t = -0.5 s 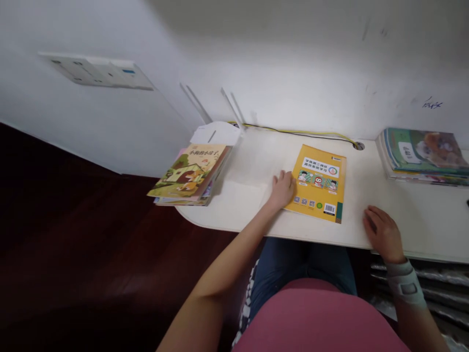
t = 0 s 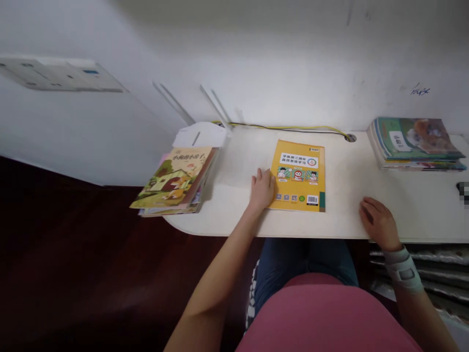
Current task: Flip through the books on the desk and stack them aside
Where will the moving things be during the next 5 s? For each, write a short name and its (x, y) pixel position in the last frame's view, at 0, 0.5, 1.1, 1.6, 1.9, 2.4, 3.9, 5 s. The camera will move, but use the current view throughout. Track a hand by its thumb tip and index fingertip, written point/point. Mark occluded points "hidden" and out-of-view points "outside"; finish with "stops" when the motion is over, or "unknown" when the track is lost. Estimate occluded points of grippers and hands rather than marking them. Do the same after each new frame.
yellow-orange Chinese class notes workbook: (298, 176) (298, 181) (298, 181) (298, 181) (298, 181) (301, 182) (308, 182) (309, 182)
left hand: (271, 177)/(272, 173) (271, 184)/(272, 180) stops
right hand: (362, 211)/(359, 203) (366, 208)/(362, 205) (317, 215)/(320, 201) (317, 215)/(319, 200) (317, 215)/(319, 200) (318, 214)/(318, 201) (361, 199)/(359, 185) (357, 200)/(355, 189)

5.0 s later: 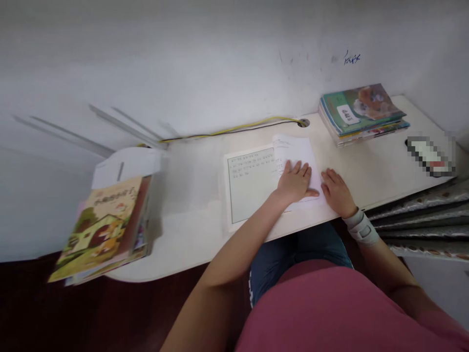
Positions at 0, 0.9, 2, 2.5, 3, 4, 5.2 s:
yellow-orange Chinese class notes workbook: (271, 181) (273, 175) (273, 176) (273, 178) (276, 179) (280, 178) (284, 177)
left hand: (319, 191)/(312, 169) (319, 187)/(311, 164) (310, 189)/(300, 166) (301, 189)/(296, 170) (307, 197)/(305, 184) (309, 206)/(306, 181) (297, 177)/(290, 160)
right hand: (323, 185)/(320, 174) (325, 188)/(326, 179) (328, 194)/(328, 180) (327, 194)/(326, 181) (326, 195)/(327, 182) (330, 192)/(334, 172) (332, 189)/(336, 171)

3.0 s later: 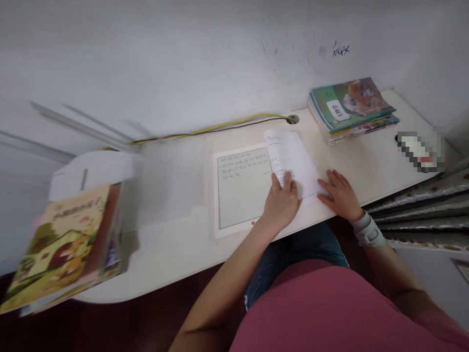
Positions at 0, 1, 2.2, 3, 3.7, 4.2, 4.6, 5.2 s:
yellow-orange Chinese class notes workbook: (266, 181) (270, 179) (274, 178) (266, 180) (265, 178) (279, 175) (283, 178) (297, 170)
left hand: (299, 198)/(296, 184) (301, 208)/(297, 181) (288, 178)/(280, 160) (229, 184)/(213, 173) (224, 186)/(225, 174) (260, 181)/(251, 168) (240, 196)/(232, 186) (281, 193)/(275, 175)
right hand: (319, 195)/(319, 181) (323, 191)/(326, 170) (325, 188)/(328, 170) (279, 190)/(282, 167) (276, 187)/(281, 169) (329, 164)/(326, 149) (339, 171)/(339, 154) (272, 187)/(266, 173)

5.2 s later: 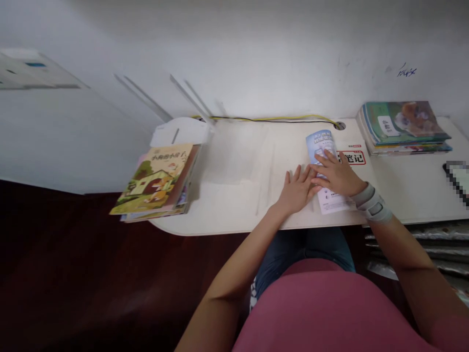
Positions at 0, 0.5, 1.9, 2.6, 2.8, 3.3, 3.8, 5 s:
yellow-orange Chinese class notes workbook: (339, 170) (336, 171) (328, 174) (327, 173) (324, 172) (323, 174) (323, 175) (319, 177)
left hand: (319, 187)/(315, 170) (292, 182)/(283, 166) (291, 184)/(283, 167) (291, 186)/(292, 177) (288, 183)/(290, 174) (295, 191)/(290, 173) (311, 196)/(305, 174) (246, 173)/(249, 181)
right hand: (313, 179)/(310, 167) (308, 174)/(305, 169) (302, 155)/(305, 143) (305, 146)/(307, 135) (317, 152)/(318, 141) (308, 178)/(308, 158) (308, 174)/(310, 155) (299, 227)/(307, 192)

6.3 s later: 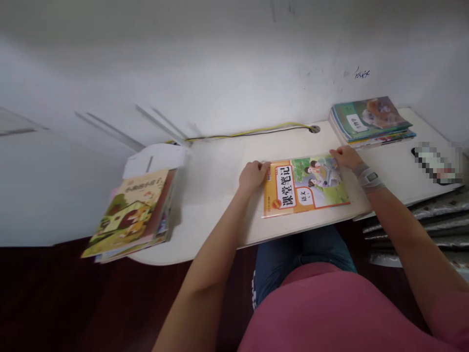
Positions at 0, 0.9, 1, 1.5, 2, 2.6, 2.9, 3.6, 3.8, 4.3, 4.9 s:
left hand: (266, 163)/(262, 170) (276, 160)/(273, 154) (295, 167)/(288, 160) (293, 173)/(291, 161) (298, 171)/(291, 161) (294, 173)/(291, 162) (269, 171)/(267, 163) (260, 166)/(252, 168) (258, 166)/(257, 168) (255, 158)/(247, 154) (282, 155)/(283, 154)
right hand: (330, 152)/(335, 161) (320, 149)/(318, 142) (321, 148)/(319, 140) (293, 173)/(292, 160) (311, 166)/(312, 154) (299, 171)/(298, 159) (313, 163)/(310, 156) (313, 159)/(316, 155) (315, 157)/(316, 150) (312, 157)/(309, 152) (316, 150)/(317, 156)

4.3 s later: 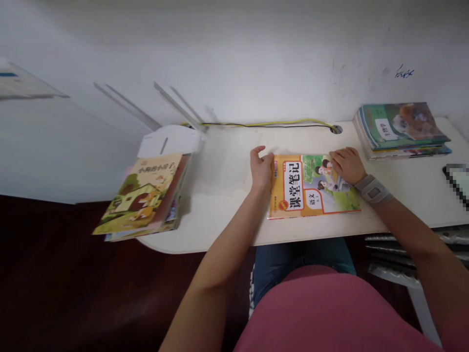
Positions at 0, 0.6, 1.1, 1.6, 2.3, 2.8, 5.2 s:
left hand: (272, 155)/(264, 149) (303, 158)/(304, 156) (309, 158)/(305, 163) (279, 156)/(277, 165) (285, 159)/(278, 162) (284, 156)/(279, 162) unknown
right hand: (332, 162)/(328, 155) (341, 157)/(339, 162) (310, 161)/(313, 164) (319, 154)/(322, 159) (339, 156)/(348, 157) (346, 156)/(346, 158) unknown

